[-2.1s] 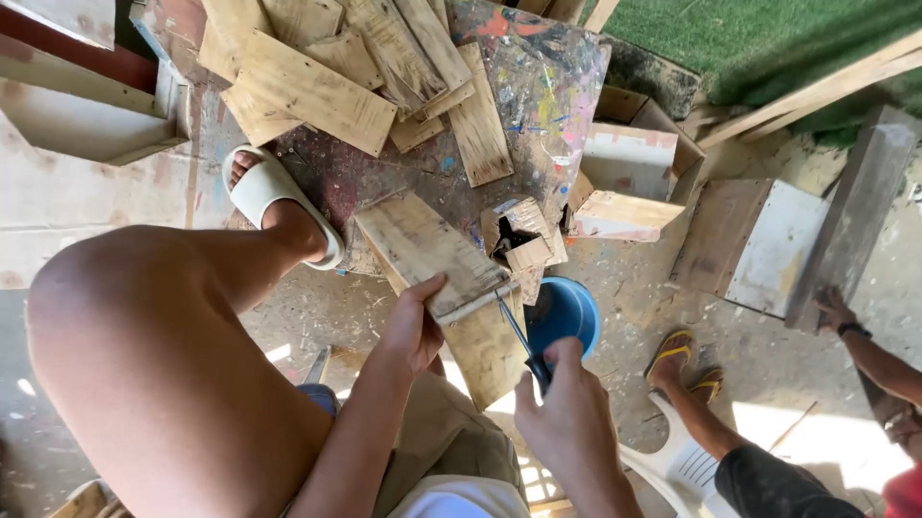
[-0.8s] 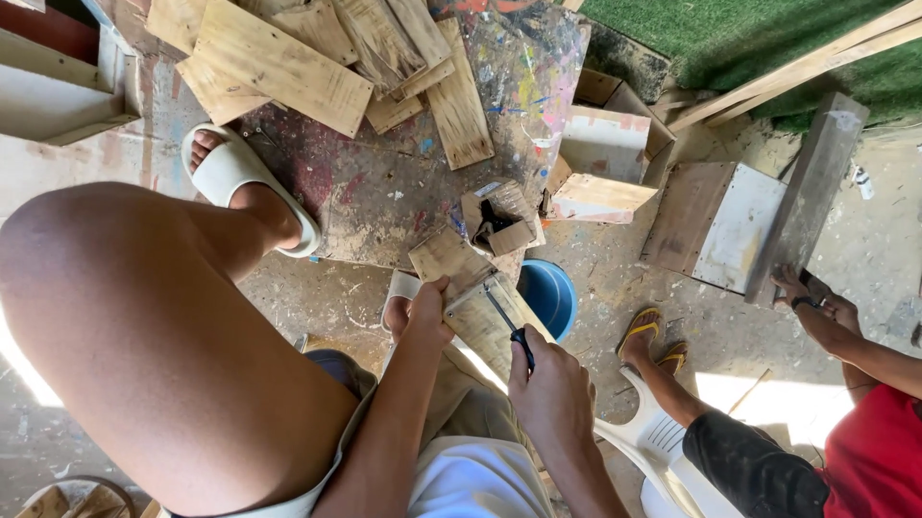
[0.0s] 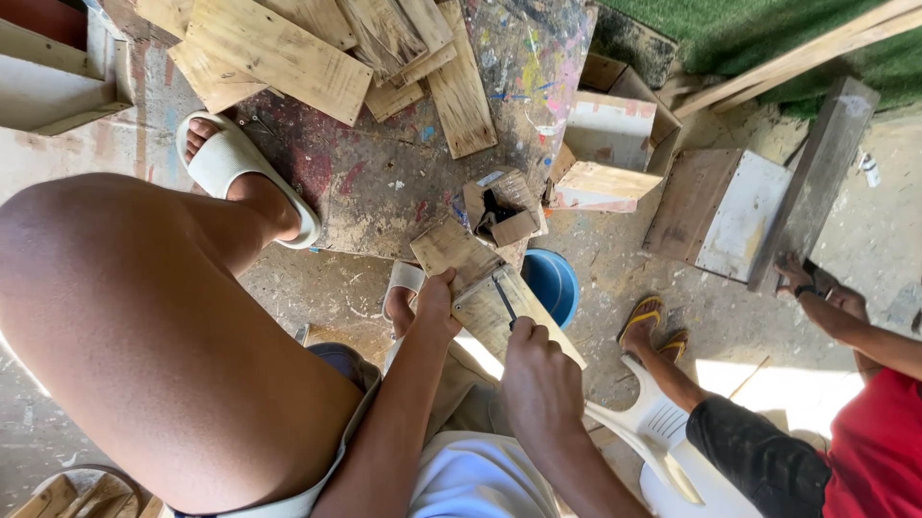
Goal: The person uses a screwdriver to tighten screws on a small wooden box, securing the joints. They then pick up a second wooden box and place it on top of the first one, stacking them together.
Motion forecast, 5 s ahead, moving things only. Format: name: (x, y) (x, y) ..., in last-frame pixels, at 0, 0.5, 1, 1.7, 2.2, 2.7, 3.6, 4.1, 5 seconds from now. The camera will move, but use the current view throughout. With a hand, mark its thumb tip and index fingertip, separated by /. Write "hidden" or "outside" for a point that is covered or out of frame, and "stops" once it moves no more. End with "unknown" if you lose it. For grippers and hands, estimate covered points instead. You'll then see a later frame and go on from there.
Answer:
small open wooden box frame: (483, 291) (488, 293) (496, 266) (503, 302) (506, 296) (500, 299) (507, 287) (505, 290) (502, 296)
black-handled screwdriver: (513, 319) (520, 312) (524, 291) (523, 303) (529, 308) (531, 295) (533, 304) (544, 301) (528, 309)
left hand: (456, 268)/(459, 275) (456, 269)/(465, 278) (457, 246)/(407, 231) (451, 250)/(441, 294) (454, 247)/(438, 290) (453, 255)/(433, 289) (454, 247)/(445, 295) (454, 247)/(446, 297) (450, 246)/(438, 293)
right hand: (528, 346)/(524, 344) (520, 317)/(519, 340) (513, 311)/(531, 312) (521, 319)/(524, 320) (522, 323)/(536, 330) (527, 297)/(539, 327) (551, 341)/(552, 305) (541, 308)/(557, 324) (536, 338)/(542, 325)

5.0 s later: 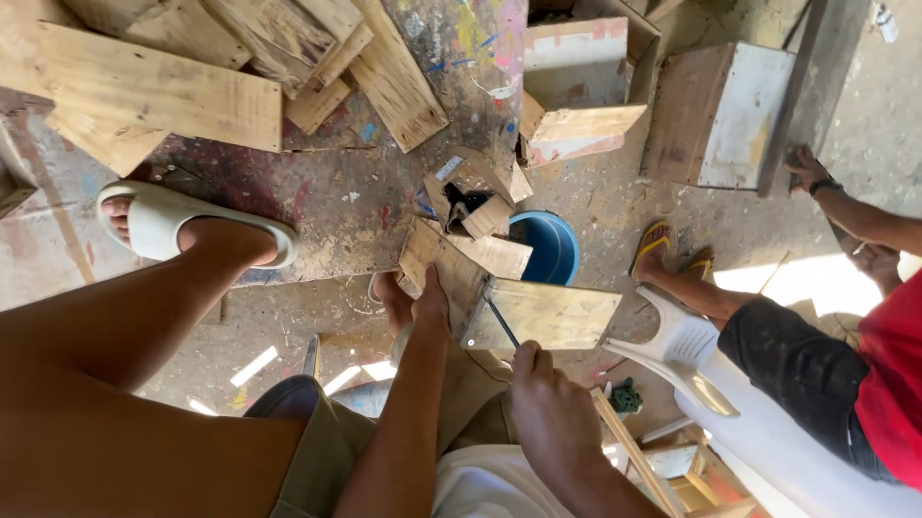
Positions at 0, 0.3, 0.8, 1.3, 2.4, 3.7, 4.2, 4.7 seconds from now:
black-handled screwdriver: (516, 342) (525, 339) (539, 328) (536, 349) (522, 356) (535, 345) (528, 358) (533, 343)
left hand: (429, 263)/(430, 308) (428, 268)/(420, 300) (442, 264)/(439, 313) (438, 268)/(440, 314) (432, 268)/(445, 294) stops
right hand: (530, 373)/(534, 359) (524, 355)/(538, 361) (534, 338)/(543, 362) (538, 335)/(522, 353) (517, 387)/(543, 373) (547, 352)/(551, 393) (544, 376)/(553, 364) (531, 360)/(557, 363)

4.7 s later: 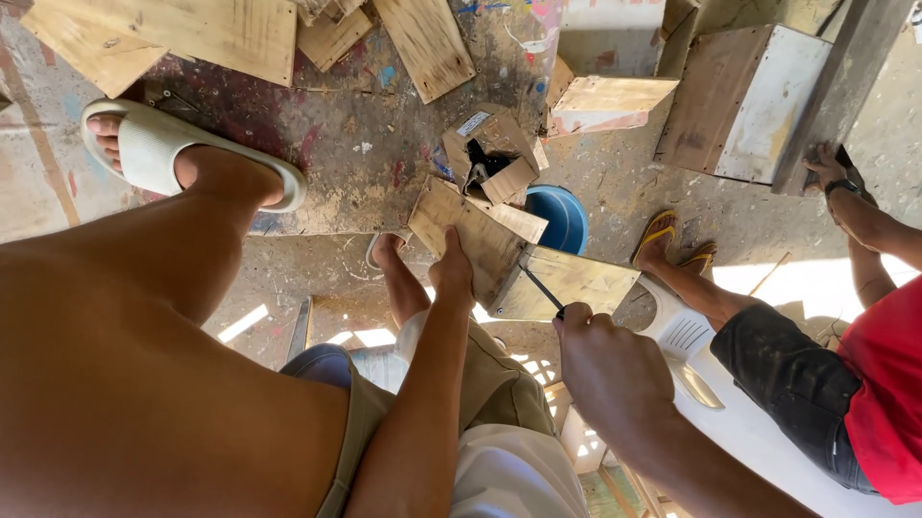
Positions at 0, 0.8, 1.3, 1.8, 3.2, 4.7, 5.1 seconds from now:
left hand: (449, 225)/(454, 259) (461, 226)/(457, 267) (456, 225)/(459, 265) (464, 207)/(430, 222) (446, 229)/(456, 255) (462, 226)/(465, 266) (457, 225)/(461, 268)
right hand: (557, 325)/(583, 331) (580, 342)/(570, 312) (560, 317)/(569, 321) (567, 295)/(567, 316) (566, 357)/(583, 350) (551, 326)/(561, 350) (550, 326)/(569, 340)

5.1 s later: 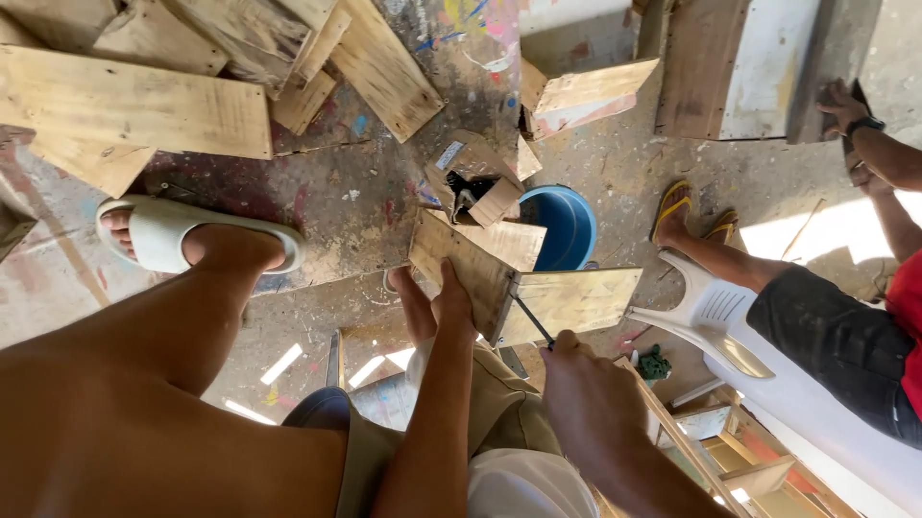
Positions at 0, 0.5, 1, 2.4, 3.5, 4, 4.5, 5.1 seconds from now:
small open wooden box frame: (516, 292) (515, 291) (521, 292) (516, 296) (515, 292) (515, 289) (521, 291) (482, 293)
black-handled screwdriver: (549, 340) (560, 346) (563, 355) (562, 359) (555, 343) (557, 348) (537, 371) (711, 418)
left hand: (447, 260)/(461, 296) (447, 256)/(459, 290) (448, 260)/(416, 268) (444, 261)/(456, 294) (447, 260)/(458, 295) (447, 257)/(457, 293) (444, 261)/(432, 270) (487, 301)/(427, 301)
right hand: (546, 353)/(567, 363) (556, 329)/(557, 371) (552, 389)/(567, 344) (565, 346)/(562, 376) (552, 358)/(574, 365) (558, 342)/(565, 384) (544, 349)/(530, 384) (716, 406)/(694, 415)

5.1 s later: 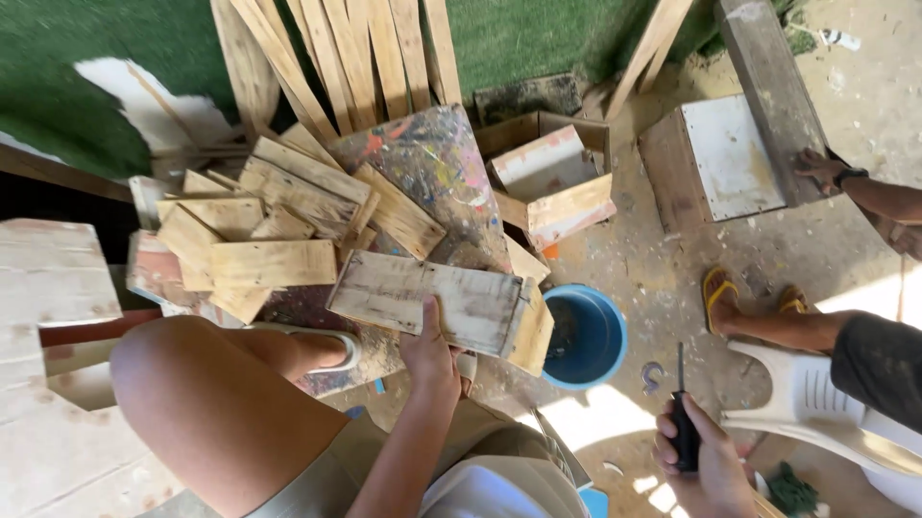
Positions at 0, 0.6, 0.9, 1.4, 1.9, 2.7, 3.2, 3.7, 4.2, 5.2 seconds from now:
small open wooden box frame: (439, 307) (412, 279) (425, 291) (429, 315) (487, 374) (512, 387) (520, 403) (524, 404) (518, 401) (518, 389)
black-handled screwdriver: (683, 410) (649, 414) (633, 400) (699, 450) (618, 347) (629, 370) (622, 357) (621, 366) (616, 361) (609, 356)
left hand: (430, 298)/(413, 326) (457, 324)/(413, 290) (457, 328)/(431, 330) (459, 350)/(435, 330) (494, 464)/(482, 407) (508, 494)/(493, 445) (480, 366)/(476, 367) (480, 347)/(462, 368) (479, 353)/(461, 372) (480, 330)/(464, 350)
right hand: (682, 397)/(667, 411) (653, 406)/(637, 415) (635, 404)/(610, 393) (712, 446)/(665, 437) (596, 339)/(574, 314) (582, 374)/(590, 390) (576, 356)/(580, 373) (572, 363)/(605, 391) (567, 358)/(562, 360) (583, 350)/(580, 358)

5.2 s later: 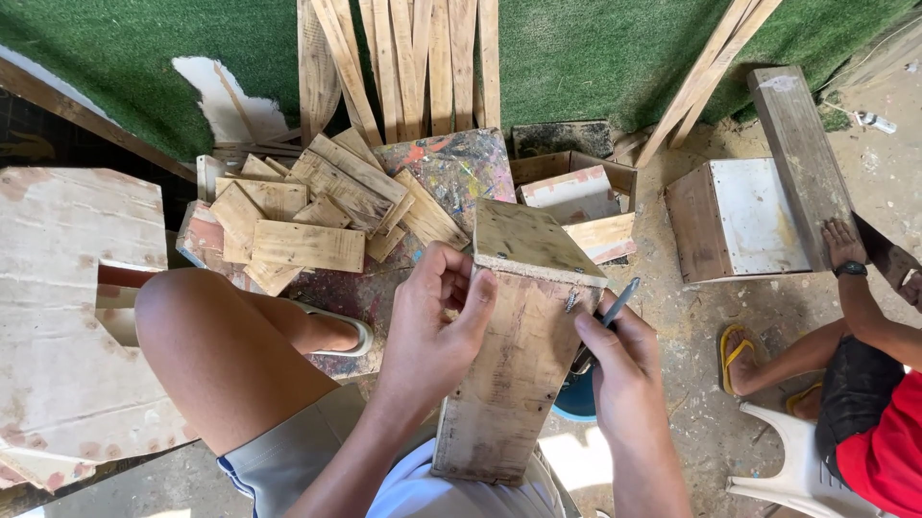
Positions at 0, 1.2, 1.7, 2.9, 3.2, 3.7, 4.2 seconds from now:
small open wooden box frame: (519, 338) (421, 298) (426, 303) (492, 392) (502, 407) (505, 396) (513, 373)
black-handled screwdriver: (605, 325) (579, 366) (596, 419) (540, 363) (537, 371) (539, 370) (531, 347)
left hand: (493, 271)/(476, 291) (401, 270)/(399, 266) (372, 274)/(376, 280) (437, 346)/(456, 366) (441, 354)/(458, 368) (461, 340)/(447, 355) (490, 356)/(474, 365)
right hand: (582, 318)/(578, 325) (568, 364)/(559, 354) (595, 424)/(611, 358) (521, 385)/(530, 390) (519, 380)/(528, 384) (528, 373)/(535, 376) (519, 362)/(526, 363)

